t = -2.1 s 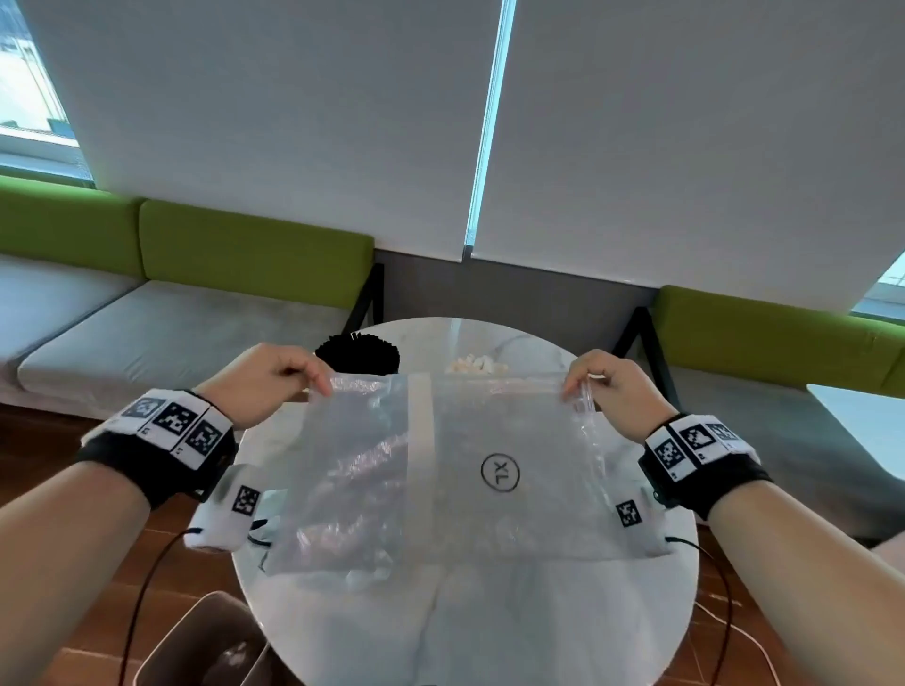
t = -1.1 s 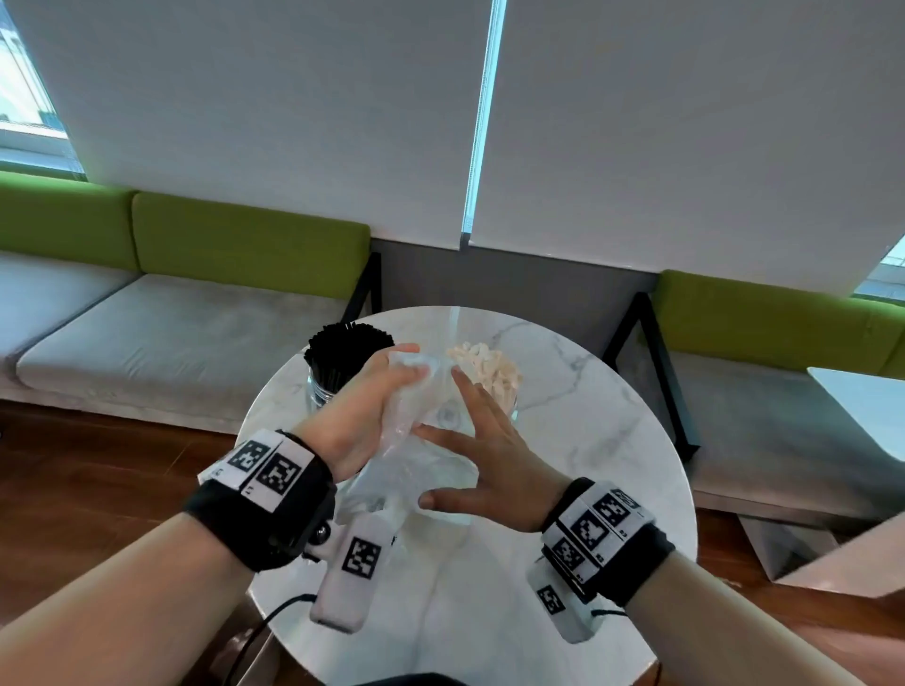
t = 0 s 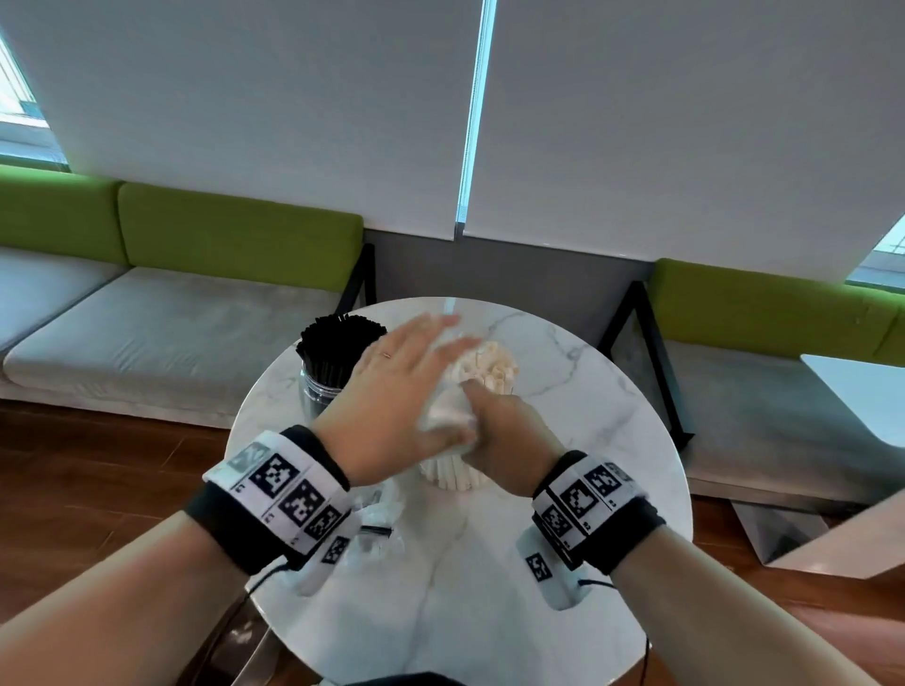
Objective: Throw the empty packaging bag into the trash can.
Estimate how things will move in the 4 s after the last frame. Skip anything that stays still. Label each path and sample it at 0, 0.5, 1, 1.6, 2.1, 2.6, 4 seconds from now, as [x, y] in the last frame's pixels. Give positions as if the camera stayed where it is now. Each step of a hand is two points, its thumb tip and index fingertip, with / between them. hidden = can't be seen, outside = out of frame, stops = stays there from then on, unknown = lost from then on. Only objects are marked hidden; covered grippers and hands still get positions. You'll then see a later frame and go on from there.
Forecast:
clear plastic bag marked XL: [450, 410] [462, 379] [443, 357] [450, 396] [381, 411] hidden hidden
left hand: [473, 422]/[482, 338] [437, 353]/[441, 344] [489, 352]/[505, 360] [472, 389]/[453, 353] [404, 402]/[388, 391] unknown
right hand: [457, 425]/[457, 388] [467, 390]/[480, 358] [449, 391]/[458, 326] [444, 402]/[459, 376] [460, 434]/[467, 399] unknown

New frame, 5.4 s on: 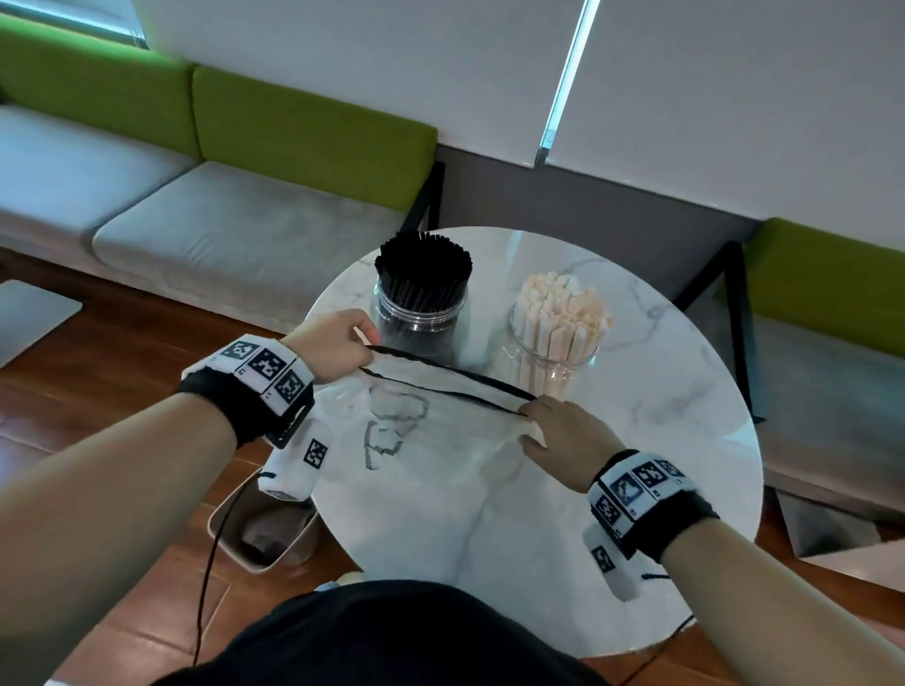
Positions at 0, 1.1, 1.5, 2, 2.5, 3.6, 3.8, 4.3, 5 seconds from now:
frosted Dazy bag with black zipper: [431, 424] [475, 392] [465, 411] [459, 418] [469, 439] [447, 482] [428, 467] [443, 403] [454, 378]
left hand: [368, 352]/[376, 341] [349, 374]/[307, 384] [352, 365]/[328, 402] [357, 359]/[354, 372] [411, 488]/[406, 470] [380, 544]/[396, 446] [405, 512]/[378, 419] [462, 415]/[438, 394] [453, 387]/[438, 386]
right hand: [519, 433]/[516, 412] [626, 364]/[626, 376] [577, 453]/[575, 426] [555, 432]/[543, 453] [550, 456]/[534, 486] [542, 511]/[537, 490] [530, 472]/[533, 476] [458, 449]/[461, 416] [487, 390]/[484, 388]

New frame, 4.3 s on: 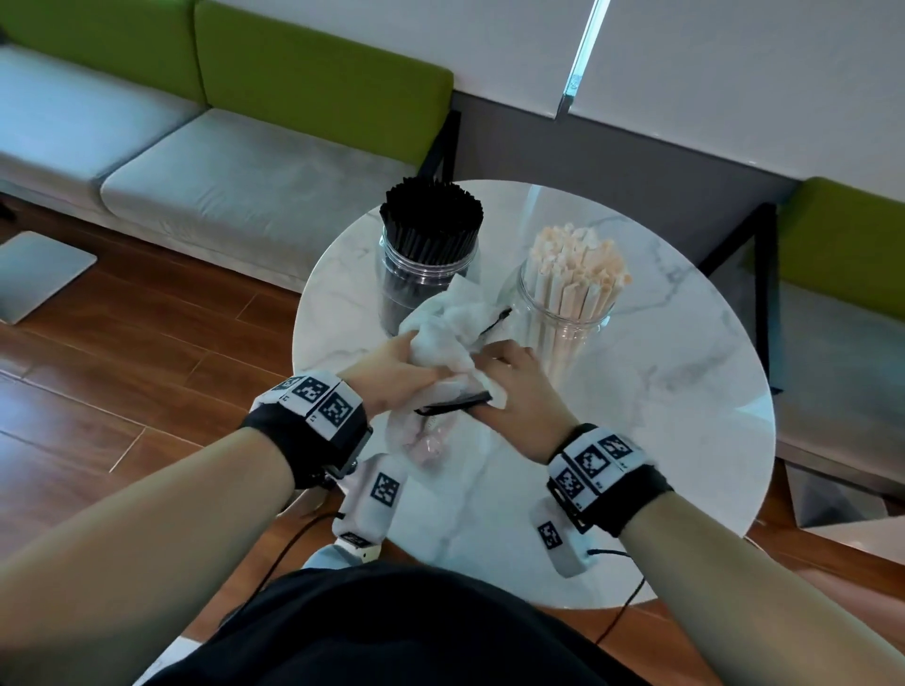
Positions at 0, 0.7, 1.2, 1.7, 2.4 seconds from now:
frosted Dazy bag with black zipper: [450, 361] [461, 334] [456, 325] [465, 339] [465, 336]
left hand: [466, 370]/[443, 350] [457, 341]/[443, 341] [458, 337]/[441, 313] [486, 364]/[473, 292] [496, 335]/[473, 296]
right hand: [461, 405]/[466, 372] [493, 346]/[490, 343] [457, 372]/[506, 288] [482, 367]/[486, 327] [480, 351]/[479, 344]

